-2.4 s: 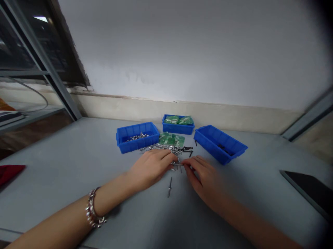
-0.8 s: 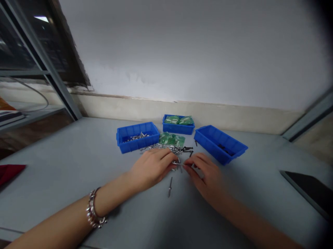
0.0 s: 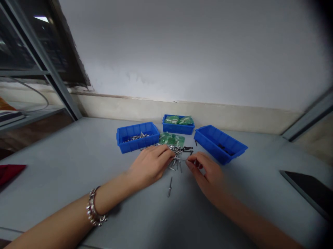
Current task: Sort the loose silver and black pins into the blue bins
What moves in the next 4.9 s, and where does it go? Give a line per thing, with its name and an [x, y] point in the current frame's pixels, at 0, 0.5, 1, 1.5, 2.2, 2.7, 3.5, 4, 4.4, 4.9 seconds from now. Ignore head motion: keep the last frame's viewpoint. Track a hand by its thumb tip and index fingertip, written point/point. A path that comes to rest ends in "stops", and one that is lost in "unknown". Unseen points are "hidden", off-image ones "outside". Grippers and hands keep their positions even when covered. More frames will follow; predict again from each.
left hand: [172, 158]/[174, 157] [175, 160]/[172, 161] [175, 162]/[173, 161] [175, 162]/[173, 163] [168, 154]/[164, 158] [135, 128]/[129, 135] [155, 145]/[153, 146] unknown
right hand: [189, 161]/[188, 166] [189, 160]/[188, 168] [188, 161]/[187, 171] [186, 164]/[188, 174] [187, 164]/[183, 166] [187, 172]/[182, 174] [186, 173]/[180, 174] [183, 173]/[178, 175] [182, 174]/[177, 176] [181, 175]/[177, 178]

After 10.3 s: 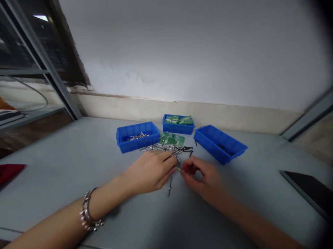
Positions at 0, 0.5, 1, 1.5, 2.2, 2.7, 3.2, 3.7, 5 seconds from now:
silver rivet pin: [178, 169] [179, 167] [179, 167] [179, 168] [180, 170] [180, 161] stops
left hand: [175, 169]/[170, 170] [176, 167]/[171, 169] [177, 167]/[172, 168] [177, 168]/[172, 169] [177, 171]/[173, 173] [172, 159]/[171, 161] [171, 156]/[170, 159] [173, 160]/[172, 160] [173, 160]/[172, 159]
right hand: [184, 172]/[184, 173] [184, 172]/[184, 173] [184, 172]/[183, 171] [183, 171]/[185, 173] [181, 172]/[180, 173] [186, 164]/[184, 166] [185, 165]/[183, 166] [187, 163]/[186, 171] [188, 162]/[184, 165]

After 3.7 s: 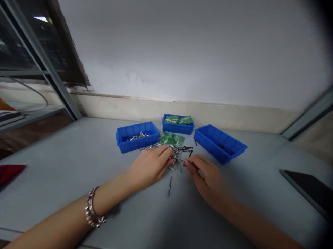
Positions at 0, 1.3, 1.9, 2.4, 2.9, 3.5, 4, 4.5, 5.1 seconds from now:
black screw: [191, 154] [191, 154] [191, 154] [191, 154] [191, 154] [191, 154] [191, 154] [191, 154] [196, 159]
left hand: [173, 160]/[172, 160] [173, 160]/[172, 159] [173, 160]/[172, 161] [174, 160]/[172, 160] [161, 141]/[159, 142] [140, 132]/[137, 133] [150, 136]/[148, 136] [171, 162]/[171, 161] [171, 161]/[171, 161]
right hand: [187, 162]/[186, 170] [188, 162]/[184, 165] [189, 162]/[186, 170] [191, 158]/[191, 169] [196, 156]/[193, 163] [201, 154]/[197, 160] [193, 160]/[189, 163] [190, 158]/[187, 147] [196, 158]/[186, 155]

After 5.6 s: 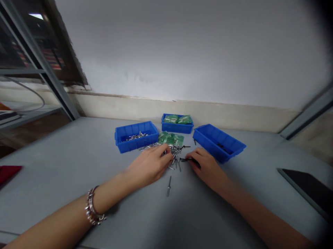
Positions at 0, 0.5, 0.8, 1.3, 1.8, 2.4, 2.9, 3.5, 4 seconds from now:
black screw: [184, 160] [183, 162] [182, 162] [181, 162] [179, 162] [180, 164] stops
black screw: hidden [189, 169] [188, 169] [185, 171] [182, 175] [192, 193] stops
black screw: [183, 161] [181, 162] [181, 162] [179, 164] [178, 168] [182, 169] hidden hidden hidden
left hand: [170, 161]/[170, 161] [169, 162]/[170, 162] [170, 165]/[171, 164] [173, 165]/[173, 161] [175, 169]/[173, 168] [175, 166]/[172, 166] [176, 168]/[175, 164] [175, 165]/[174, 164] [175, 165]/[174, 163]
right hand: [192, 159]/[185, 160] [193, 164]/[183, 163] [192, 165]/[182, 161] [188, 163]/[180, 159] [184, 168]/[177, 161] [183, 166]/[180, 164] stops

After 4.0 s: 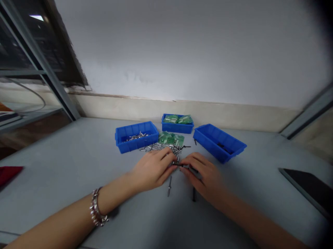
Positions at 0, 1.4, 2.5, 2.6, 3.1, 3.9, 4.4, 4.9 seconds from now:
black screw: [178, 165] [177, 165] [180, 163] [180, 163] [179, 164] [179, 164] [181, 164] [208, 142]
right hand: [183, 167]/[179, 166] [183, 168]/[181, 167] [182, 167]/[181, 163] [183, 166]/[181, 164] [184, 166]/[180, 165] [183, 166]/[180, 164] [184, 169]/[180, 162] [207, 146]/[206, 143]

